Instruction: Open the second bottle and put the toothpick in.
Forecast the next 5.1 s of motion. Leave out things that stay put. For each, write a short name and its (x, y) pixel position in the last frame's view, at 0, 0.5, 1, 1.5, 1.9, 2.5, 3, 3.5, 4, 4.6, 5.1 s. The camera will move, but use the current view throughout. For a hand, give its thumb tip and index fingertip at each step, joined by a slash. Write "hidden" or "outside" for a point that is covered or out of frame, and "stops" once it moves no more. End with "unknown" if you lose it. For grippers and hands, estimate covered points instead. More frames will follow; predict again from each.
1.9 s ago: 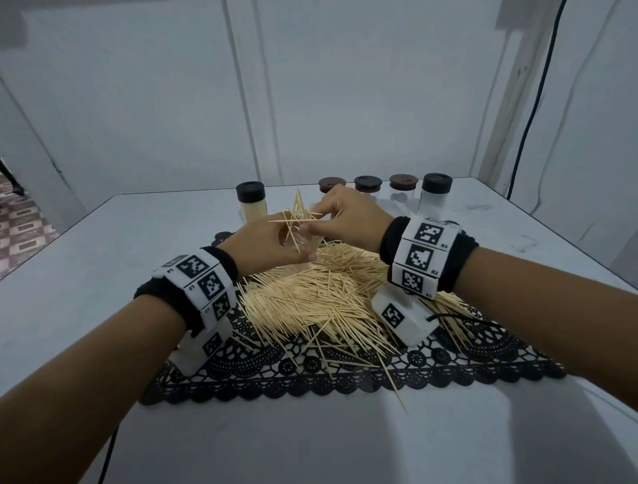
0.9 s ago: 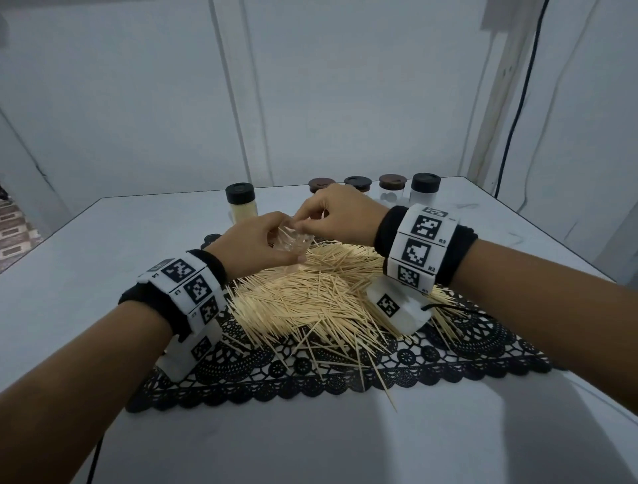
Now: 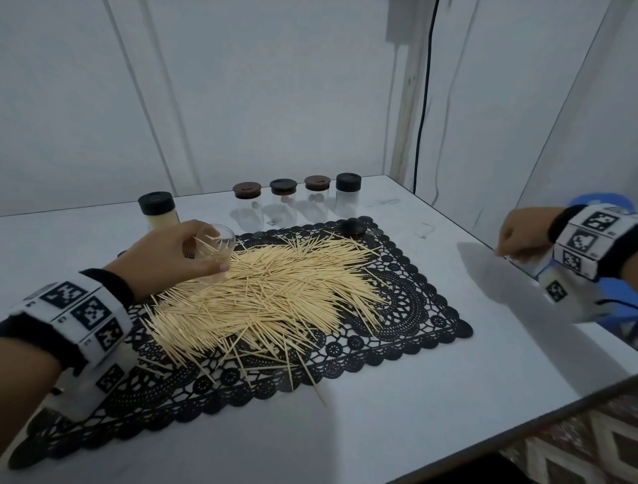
clear open plastic bottle: (212, 250) (212, 250) (214, 247) (216, 248) (175, 233) (69, 242) (125, 237) (139, 229) (43, 243) (73, 226) (208, 240)
single toothpick: (518, 267) (518, 275) (388, 252) (214, 221) hidden hidden hidden hidden hidden hidden hidden
single toothpick: hidden hidden hidden hidden hidden hidden hidden (88, 325) (78, 344) (103, 293) (243, 222)
left hand: (231, 262)/(220, 237) (230, 264)/(221, 238) (229, 261)/(220, 234) (231, 257)/(220, 228) (196, 247)/(184, 215) (91, 257)/(75, 227) (153, 253)/(133, 223) (160, 239)/(147, 212) (68, 257)/(50, 225) (103, 240)/(84, 213) (224, 258)/(214, 228)
right hand: (499, 254)/(518, 260) (515, 264)/(523, 270) (382, 227)/(370, 222) (214, 207)/(211, 211) (205, 189)/(213, 196) (141, 290)/(114, 291) (180, 282)/(166, 298) (199, 270)/(178, 277) (76, 330)/(59, 334) (103, 280)/(99, 286) (235, 217)/(226, 210)

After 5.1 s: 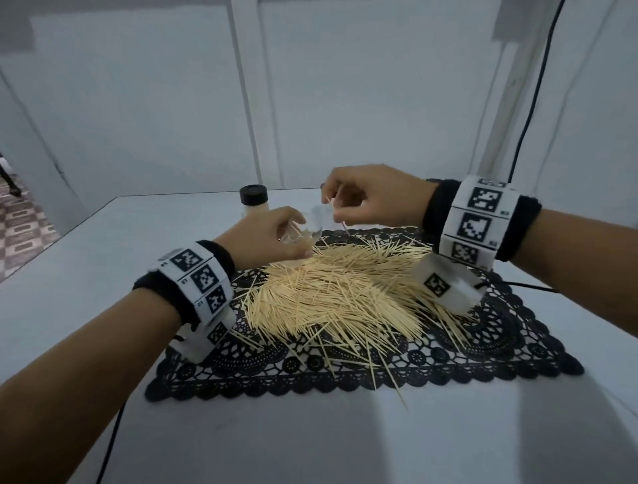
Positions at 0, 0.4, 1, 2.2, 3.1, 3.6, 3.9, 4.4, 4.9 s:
clear open plastic bottle: (300, 234) (321, 237) (315, 232) (312, 230) (306, 234) (312, 234) (310, 239) (311, 248) (310, 246)
bunch of toothpicks: hidden hidden hidden (368, 262) (365, 212) (321, 176) (318, 208) (310, 226) (310, 226)
left hand: (314, 252)/(305, 222) (333, 256)/(325, 226) (329, 250)/(324, 218) (328, 248)/(319, 216) (322, 245)/(312, 218) (327, 250)/(314, 231) (331, 253)/(325, 229) (330, 258)/(329, 245) (329, 258)/(327, 244)
right hand: (333, 215)/(327, 207) (329, 207)/(322, 210) (380, 277)/(372, 260) (373, 272)/(379, 265) (362, 220)/(367, 223) (316, 179)/(315, 181) (313, 212)/(315, 221) (314, 233)/(311, 239) (321, 239)/(307, 243)

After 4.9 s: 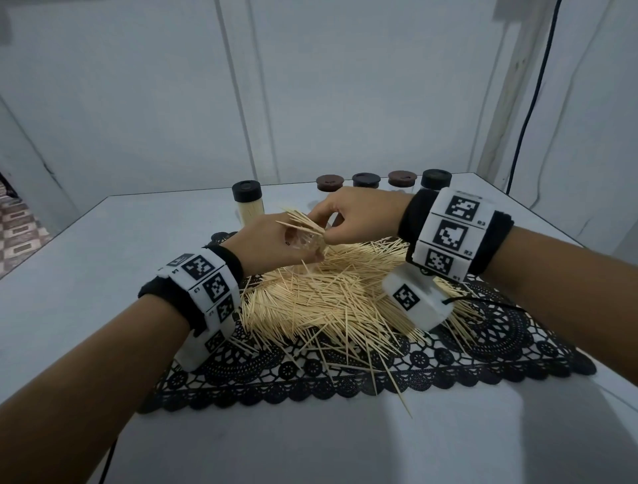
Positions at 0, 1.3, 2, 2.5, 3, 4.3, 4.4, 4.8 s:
clear open plastic bottle: (305, 245) (310, 228) (314, 238) (311, 242) (307, 242) (311, 223) stops
bunch of toothpicks: (305, 224) (321, 176) (317, 228) (316, 236) hidden hidden hidden hidden
left hand: (325, 256)/(323, 241) (324, 242)/(312, 216) (336, 254)/(325, 224) (339, 256)/(327, 228) (327, 253)/(315, 236) (326, 242)/(322, 203) stops
right hand: (316, 237)/(302, 241) (311, 179)/(312, 191) (317, 214)/(319, 222) (319, 221)/(316, 220) (304, 232)/(307, 235) (339, 219)/(320, 213) (340, 225)/(315, 212) (341, 227)/(311, 213)

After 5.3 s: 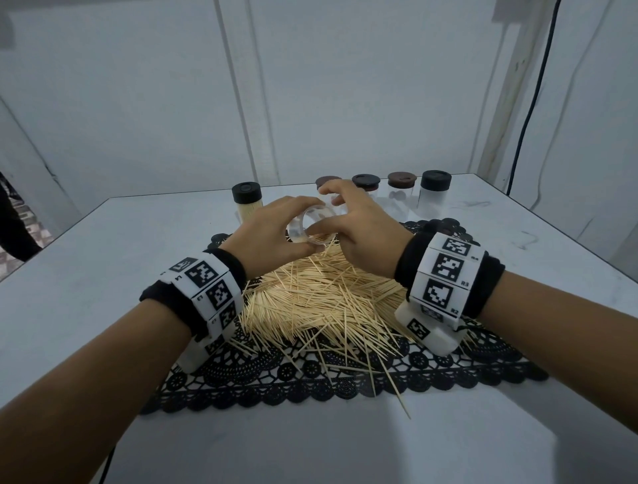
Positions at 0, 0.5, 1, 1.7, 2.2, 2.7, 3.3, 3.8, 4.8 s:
clear open plastic bottle: (311, 226) (306, 223) (306, 225) (304, 226) (304, 228) (310, 237) (306, 244) (304, 244) (301, 232)
bunch of toothpicks: hidden hidden (375, 283) (383, 276) (360, 211) (322, 186) (308, 220) (310, 236) (309, 237)
left hand: (323, 246)/(322, 203) (320, 244)/(314, 204) (320, 244)/(314, 205) (317, 246)/(313, 207) (320, 246)/(308, 214) (324, 253)/(309, 228) (330, 252)/(314, 241) (327, 255)/(315, 229) (319, 243)/(307, 214)
right hand: (337, 233)/(309, 238) (368, 251)/(359, 248) (364, 299)/(370, 282) (362, 268)/(379, 263) (352, 208)/(354, 210) (315, 183)/(315, 185) (301, 221)/(308, 224) (308, 224)/(314, 226) (314, 230)/(304, 227)

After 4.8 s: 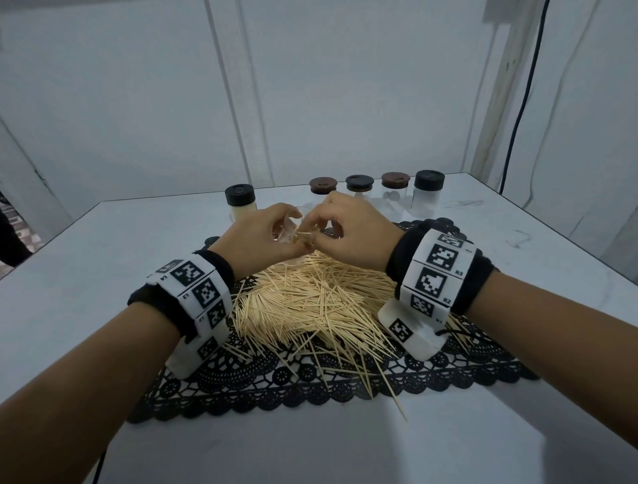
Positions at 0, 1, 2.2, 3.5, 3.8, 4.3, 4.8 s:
left hand: (313, 245)/(301, 216) (314, 249)/(312, 214) (318, 254)/(316, 213) (312, 255)/(310, 216) stops
right hand: (308, 232)/(298, 229) (304, 228)/(310, 230) (327, 232)/(295, 233) (470, 279)/(491, 280) (469, 273)/(486, 280) (384, 262)/(377, 258) (398, 273)/(387, 259)

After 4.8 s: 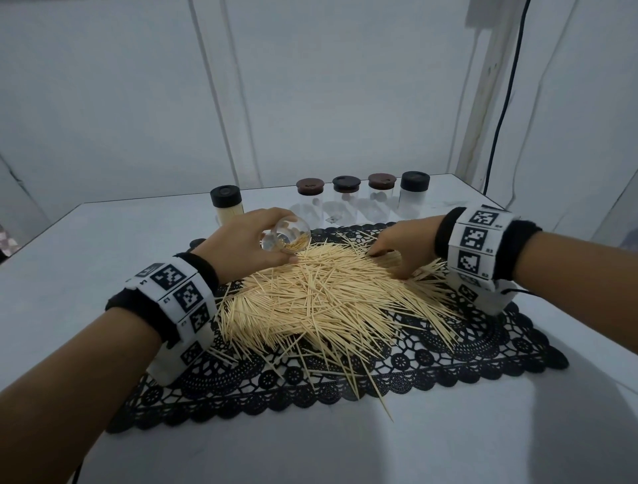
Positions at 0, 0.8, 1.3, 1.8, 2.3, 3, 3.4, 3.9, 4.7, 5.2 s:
clear open plastic bottle: (287, 237) (286, 236) (288, 238) (291, 240) (286, 250) (289, 249) (287, 247) (284, 248) (287, 238) (286, 238)
bunch of toothpicks: (384, 260) (360, 247) (330, 195) (293, 193) (286, 218) (287, 232) (292, 234) (281, 245) (294, 239) hidden
left hand: (299, 257)/(297, 218) (299, 256)/(294, 219) (300, 257)/(292, 223) (307, 256)/(288, 237) (304, 256)/(292, 243) (306, 257)/(293, 238) (304, 256)/(294, 232) (300, 257)/(294, 240) (302, 252)/(294, 219) (302, 252)/(294, 226)
right hand: (385, 273)/(374, 260) (364, 252)/(378, 248) (323, 201)/(320, 199) (286, 200)/(284, 197) (282, 227)/(289, 233) (290, 220)/(288, 221) (302, 218)/(280, 214) (286, 237)/(278, 232) (306, 214)/(293, 213) (286, 220)/(281, 215)

